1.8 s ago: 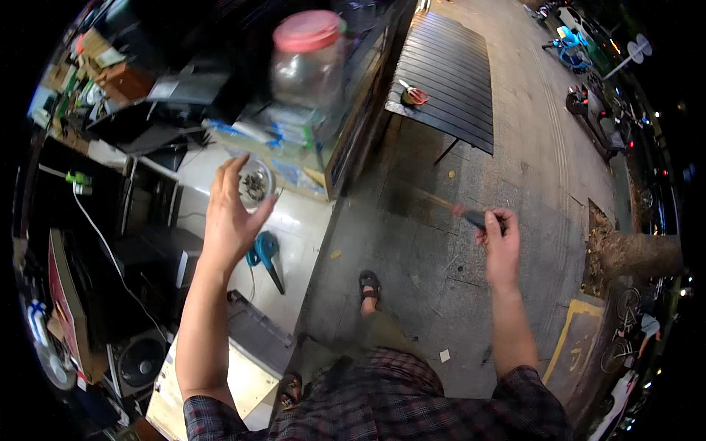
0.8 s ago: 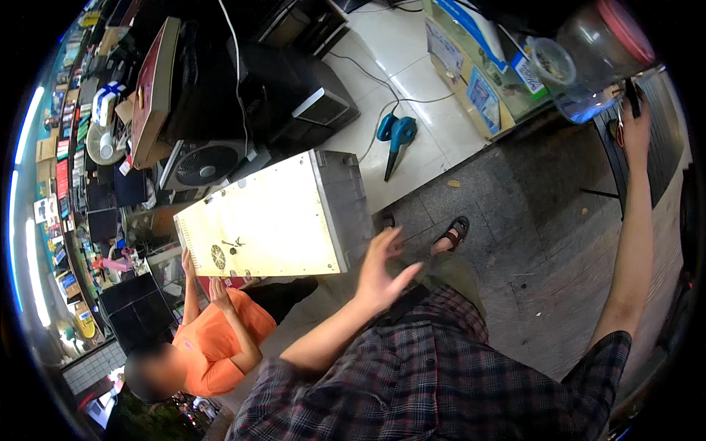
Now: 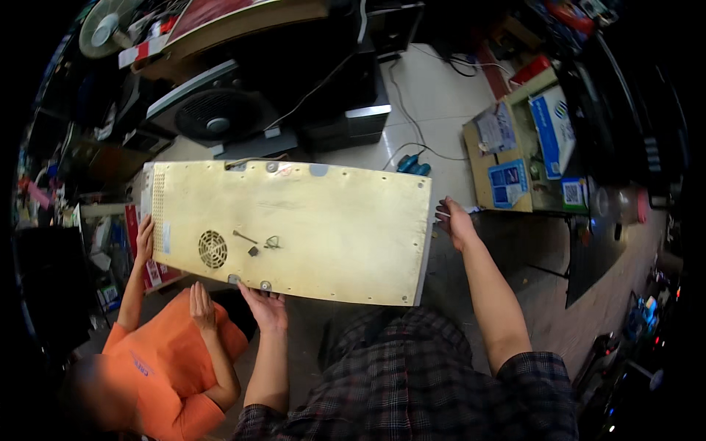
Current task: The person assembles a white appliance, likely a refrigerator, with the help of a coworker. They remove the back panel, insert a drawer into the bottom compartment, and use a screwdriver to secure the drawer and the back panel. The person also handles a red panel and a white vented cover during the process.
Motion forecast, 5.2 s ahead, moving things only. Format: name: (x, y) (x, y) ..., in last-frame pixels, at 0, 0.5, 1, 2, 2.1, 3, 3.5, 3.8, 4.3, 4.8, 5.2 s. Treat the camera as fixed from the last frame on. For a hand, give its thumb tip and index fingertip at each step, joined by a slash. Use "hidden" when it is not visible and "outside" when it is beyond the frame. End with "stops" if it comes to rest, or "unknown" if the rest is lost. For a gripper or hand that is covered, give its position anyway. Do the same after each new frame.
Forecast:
white water dispenser cabinet: (296, 232) (289, 237) (297, 244) (297, 237) (298, 237) (288, 233) (289, 231) (289, 223) (295, 213) stops
right hand: (449, 198)/(440, 202) (416, 185)/(402, 193) (419, 181)/(410, 180) (444, 163)/(432, 170) (447, 163)/(435, 169) (454, 162)/(435, 170) (452, 161)/(433, 169) (449, 150)/(430, 149) (449, 138)/(431, 137) (445, 140)/(427, 141) (443, 137)/(428, 134)

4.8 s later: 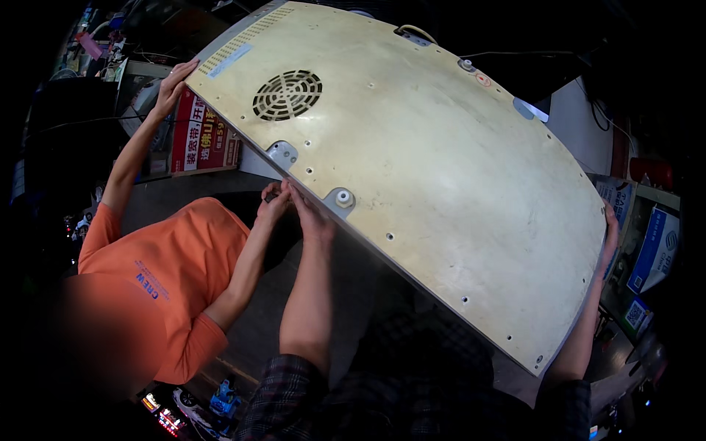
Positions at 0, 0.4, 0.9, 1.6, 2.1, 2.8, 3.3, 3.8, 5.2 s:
white water dispenser cabinet: (414, 171) (416, 170) (398, 179) (373, 227) (384, 230) (398, 182) (434, 184) (389, 145) (389, 145)
left hand: (294, 188)/(309, 174) (287, 183)/(307, 167) (253, 206)/(274, 181) (257, 257)/(264, 246) (267, 237)/(269, 232) (269, 201)/(267, 198) (272, 183)/(277, 179) (296, 243)/(294, 229) (359, 323)/(354, 307)
right hand: (611, 210)/(595, 196) (613, 208)/(599, 190) (621, 193)/(609, 182) (529, 204)/(520, 207) (516, 201)/(509, 196) (538, 172)/(529, 169) (516, 260)/(505, 261) (461, 312)/(455, 316) unknown

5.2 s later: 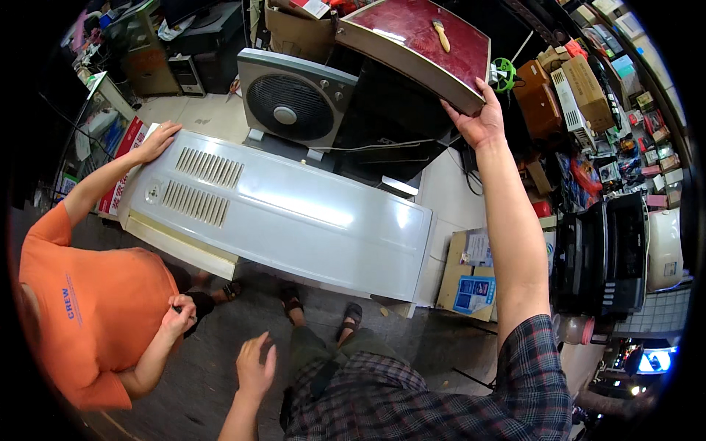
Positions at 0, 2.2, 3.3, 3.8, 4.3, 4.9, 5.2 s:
red door panel with ribbed cream lining: (417, 46) (523, 253) (326, 379) (337, 362) (320, 335) (313, 315) (310, 306)
small wooden-handled brush: (441, 35) (439, 55) hidden hidden hidden hidden hidden
left hand: (273, 350)/(267, 334) (453, 69)/(440, 46) (275, 348)/(298, 334) (286, 327)/(306, 318) (260, 295)/(274, 290) (259, 277)/(276, 273) (256, 273)/(273, 264)
right hand: (479, 78)/(467, 78) (539, 344)/(532, 320) (416, 394)/(413, 378) (398, 383)/(401, 367) (382, 375)/(382, 356) (373, 361)/(373, 342) (377, 353)/(378, 335)

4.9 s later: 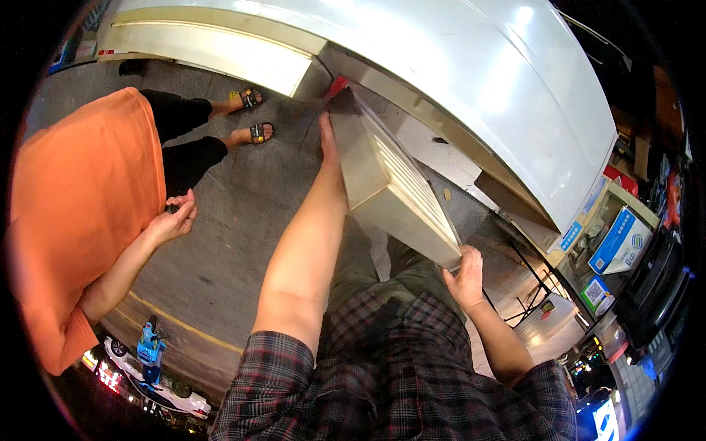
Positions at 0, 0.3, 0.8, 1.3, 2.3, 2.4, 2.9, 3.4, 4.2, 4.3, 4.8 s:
red door panel with ribbed cream lining: (392, 185) (394, 173) (401, 169) (399, 172) (431, 199) (440, 204) (456, 219) (456, 214) (403, 195) (402, 193) (448, 216)
left hand: (321, 113)/(348, 112) (319, 106)/(348, 98) (320, 107)/(350, 97) (322, 104)/(356, 91) (459, 257)/(451, 250) (460, 254)/(449, 248) (465, 255)/(434, 238) (466, 256)/(438, 243) (467, 257)/(445, 249) (468, 257)/(444, 249) (463, 259)/(439, 252)
right hand: (447, 270)/(458, 247) (457, 263)/(469, 241) (470, 263)/(482, 236) (481, 263)/(494, 232) (465, 291)/(480, 260) (463, 293)/(479, 260) (482, 206)/(468, 198) (475, 180)/(462, 174) (483, 177)/(472, 177) (484, 178)/(472, 177) (501, 161)/(470, 160)

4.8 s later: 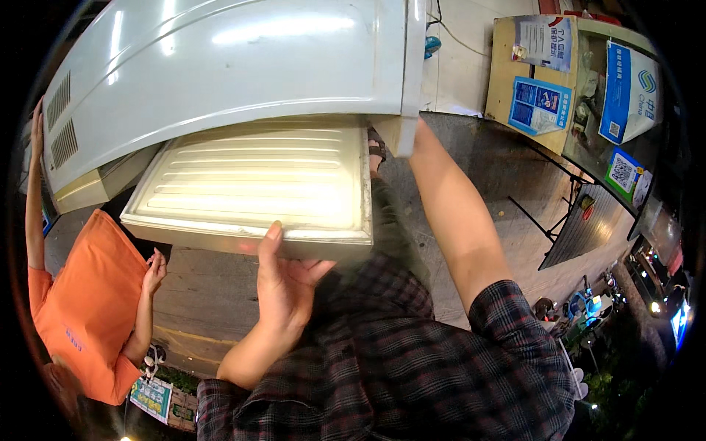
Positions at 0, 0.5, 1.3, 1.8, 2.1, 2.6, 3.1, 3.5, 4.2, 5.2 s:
red door panel with ribbed cream lining: (259, 182) (258, 180) (243, 185) (250, 165) (252, 162) (252, 181) (253, 171) (285, 173) (176, 397) (97, 89)
left hand: (273, 223)/(302, 214) (276, 226)/(304, 216) (282, 215)/(310, 204) (286, 203)/(312, 186) (293, 198)/(318, 184) (180, 227)/(203, 201) (171, 201)/(192, 189) (215, 211)/(228, 200) (204, 419)/(190, 387) (64, 208)/(82, 183)
right hand: (379, 68)/(356, 87) (373, 74)/(359, 83) (398, 123)/(388, 131) (377, 143)/(350, 148) (369, 143)/(342, 153) (364, 167)/(350, 166) (370, 156)/(357, 159) (403, 174)/(391, 177) (298, 351)/(277, 261) (495, 195)/(482, 188)

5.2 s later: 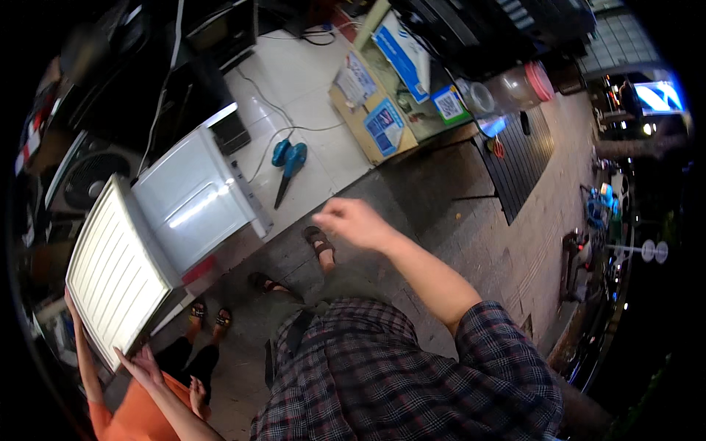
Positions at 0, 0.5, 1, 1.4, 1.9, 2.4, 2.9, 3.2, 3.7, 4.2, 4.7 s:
long screwdriver with black and orange handle: (524, 119) (524, 119) (522, 121) (502, 225) (309, 317) (292, 279) (290, 273) stops
left hand: (116, 350)/(124, 338) (119, 331)/(130, 328) (172, 335)/(182, 336) (263, 301)/(263, 301) (257, 266)/(262, 261) (263, 228)/(264, 223) (262, 224)/(262, 218) (262, 223)/(262, 217) (270, 232)/(268, 234) stops
right hand: (319, 217)/(322, 219) (541, 140)/(535, 143) (530, 133)/(523, 133) (508, 227)/(499, 224) (332, 330)/(326, 323) (311, 296)/(304, 299) (309, 289)/(302, 293) (310, 288)/(302, 294) (314, 283)/(302, 284) stops

